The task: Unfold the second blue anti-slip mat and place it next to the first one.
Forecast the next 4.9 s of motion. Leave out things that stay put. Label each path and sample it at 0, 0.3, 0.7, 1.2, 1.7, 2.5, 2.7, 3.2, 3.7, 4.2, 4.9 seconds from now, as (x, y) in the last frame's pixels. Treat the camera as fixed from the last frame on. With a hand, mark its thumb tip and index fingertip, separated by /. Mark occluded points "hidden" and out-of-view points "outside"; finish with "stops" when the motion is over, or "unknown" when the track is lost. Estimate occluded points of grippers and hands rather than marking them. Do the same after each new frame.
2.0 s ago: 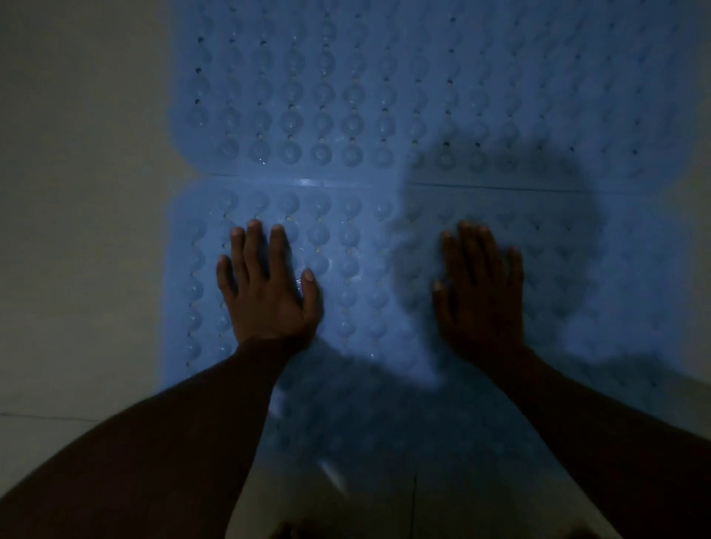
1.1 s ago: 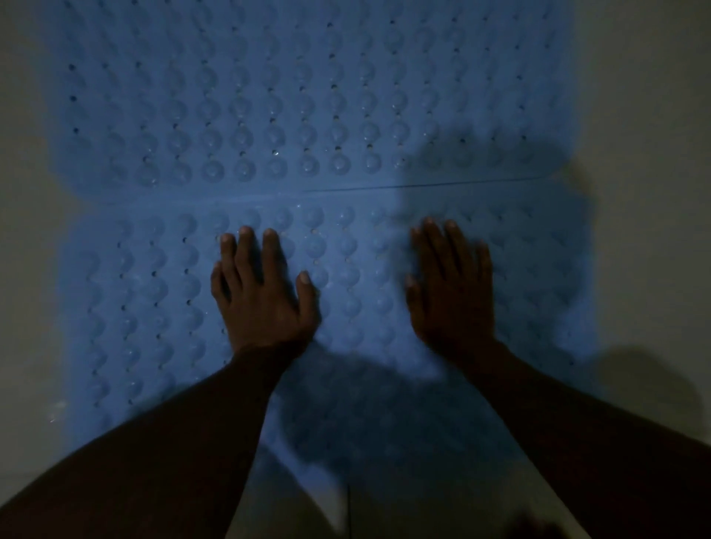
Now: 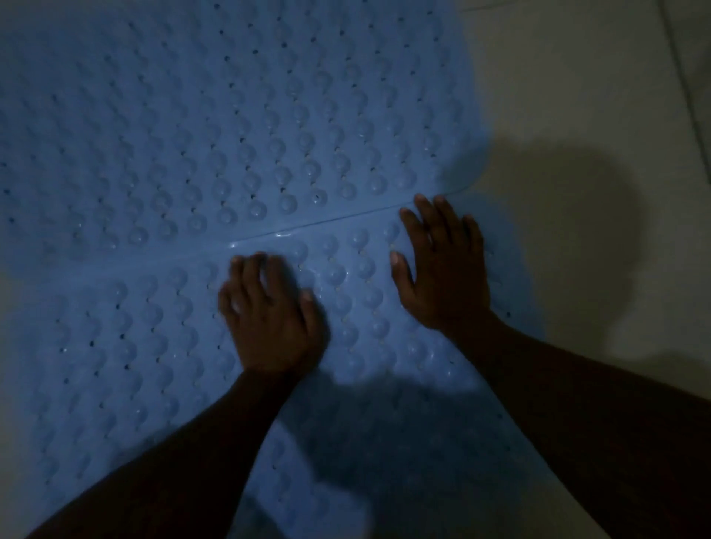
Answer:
left hand: (306, 291)/(275, 258) (364, 290)/(333, 255) (365, 289)/(331, 256) (377, 320)/(348, 274) (307, 354)/(285, 309) (221, 375)/(198, 330) (223, 380)/(196, 334) (186, 380)/(176, 341) (141, 388)/(126, 347) (91, 423)/(70, 386) (95, 430)/(72, 390)
right hand: (400, 250)/(413, 208) (405, 249)/(417, 207) (437, 290)/(451, 241) (428, 310)/(447, 260) (428, 318)/(444, 271) (343, 327)/(361, 280) (340, 327)/(359, 281) (260, 349)/(273, 302) (185, 366)/(194, 319) (186, 369)/(198, 322) (152, 407)/(159, 357)

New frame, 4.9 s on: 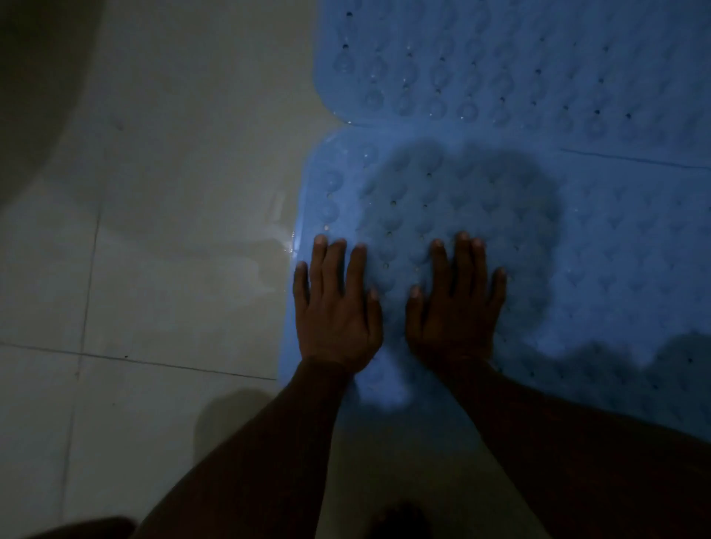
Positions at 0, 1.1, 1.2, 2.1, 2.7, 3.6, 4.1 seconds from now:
left hand: (372, 286)/(353, 242) (460, 299)/(440, 259) (461, 300)/(441, 259) (553, 311)/(518, 274) (634, 335)/(613, 296) (645, 360)/(628, 308) (635, 376)/(624, 323)
right hand: (419, 284)/(448, 239) (514, 299)/(526, 260) (536, 301)/(552, 262) (677, 323)/(700, 287) (692, 331)/(703, 296) (706, 360)/outside (698, 361)/outside

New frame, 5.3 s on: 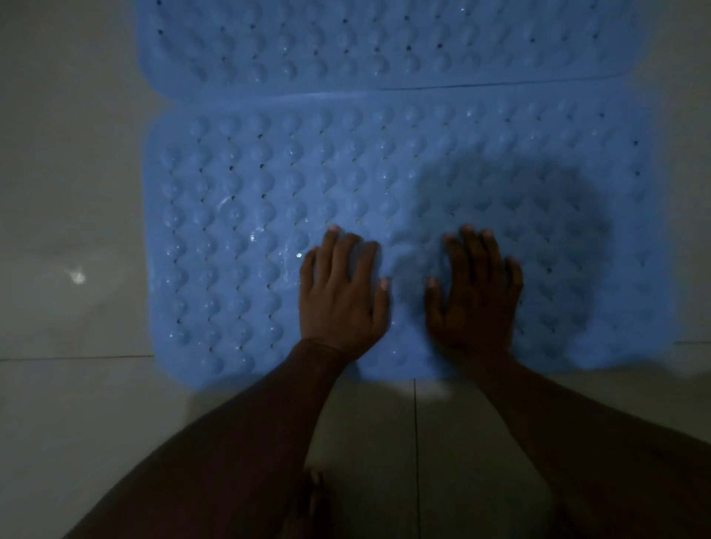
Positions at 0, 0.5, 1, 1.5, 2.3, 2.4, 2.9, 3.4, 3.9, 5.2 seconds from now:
left hand: (378, 274)/(363, 243) (335, 266)/(321, 236) (266, 283)/(250, 249) (227, 286)/(218, 256) (277, 303)/(257, 276) (273, 304)/(252, 277) (349, 291)/(329, 264) (363, 291)/(342, 266) (420, 286)/(397, 262) (495, 286)/(472, 259)
right hand: (436, 275)/(459, 235) (370, 258)/(388, 220) (345, 256)/(367, 217) (309, 267)/(327, 230) (316, 290)/(324, 250) (331, 291)/(340, 250) (389, 284)/(398, 248) (462, 288)/(474, 252) (464, 283)/(473, 250) (550, 283)/(562, 247)

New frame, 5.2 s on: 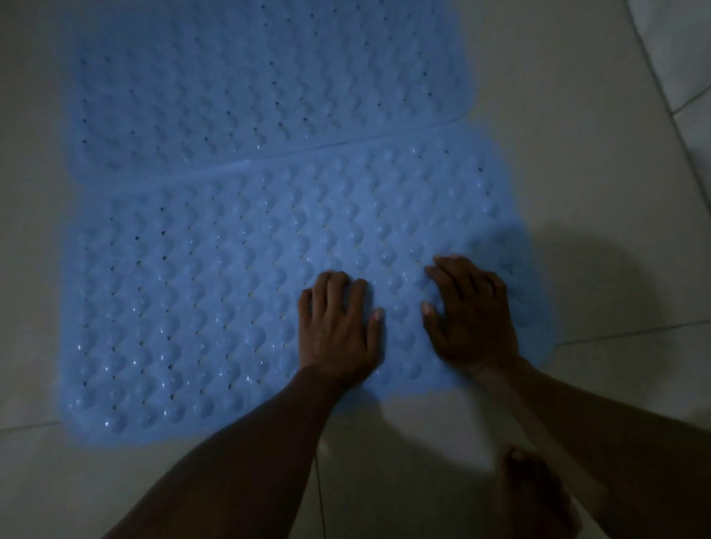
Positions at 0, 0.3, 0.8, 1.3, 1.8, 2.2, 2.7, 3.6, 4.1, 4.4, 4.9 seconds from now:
left hand: (375, 311)/(356, 289) (406, 322)/(386, 296) (388, 280)/(373, 265) (385, 265)/(369, 254) (392, 238)/(377, 233) (391, 247)/(377, 239) (343, 224)/(330, 211) (346, 224)/(325, 190) (298, 247)/(276, 205) (274, 265)/(266, 225) (196, 262)/(170, 232)
right hand: (428, 301)/(434, 267) (443, 282)/(450, 250) (447, 259)/(469, 230) (462, 247)/(474, 224) (465, 253)/(475, 226) (446, 212)/(458, 187) (435, 209)/(453, 179) (413, 192)/(451, 158) (329, 197)/(353, 159) (324, 215)/(334, 175) (306, 210)/(327, 175)

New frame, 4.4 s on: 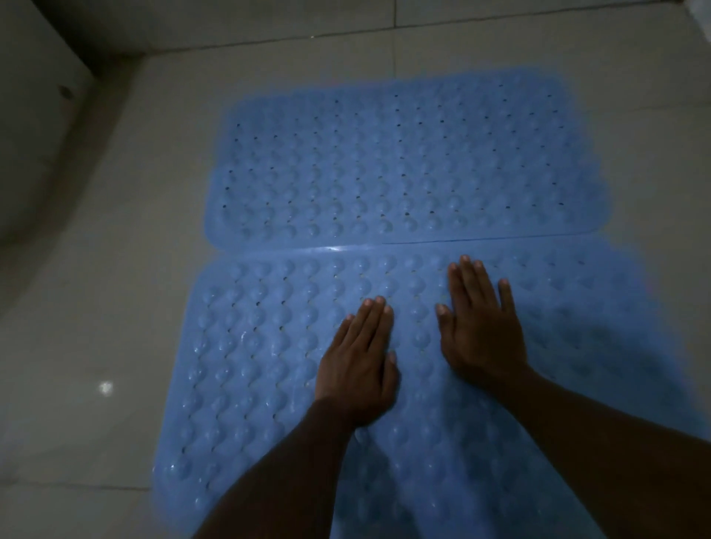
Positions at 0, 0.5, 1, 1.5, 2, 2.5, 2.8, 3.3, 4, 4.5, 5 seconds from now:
left hand: (389, 353)/(383, 308) (321, 343)/(292, 303) (300, 353)/(260, 309) (257, 364)/(226, 326) (249, 269)/(234, 246) (250, 292)/(236, 271) (247, 298)/(237, 278) (252, 326)/(239, 297) (317, 320)/(304, 266) outside unknown
right hand: (444, 307)/(458, 268) (433, 302)/(451, 268) (377, 324)/(397, 284) (318, 329)/(330, 286) (277, 264)/(290, 235) (280, 268)/(289, 235) (280, 268)/(289, 234) (278, 271)/(289, 236) (414, 337)/(423, 306) outside unknown

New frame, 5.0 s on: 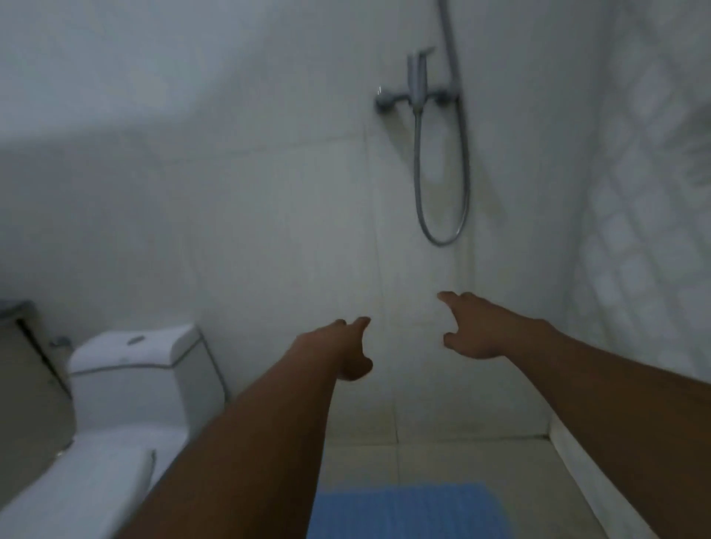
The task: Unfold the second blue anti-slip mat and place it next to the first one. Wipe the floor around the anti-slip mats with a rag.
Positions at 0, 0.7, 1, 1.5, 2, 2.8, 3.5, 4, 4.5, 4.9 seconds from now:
left hand: (369, 360)/(365, 311) (428, 77)/(423, 57) outside unknown
right hand: (439, 334)/(440, 288) outside unknown

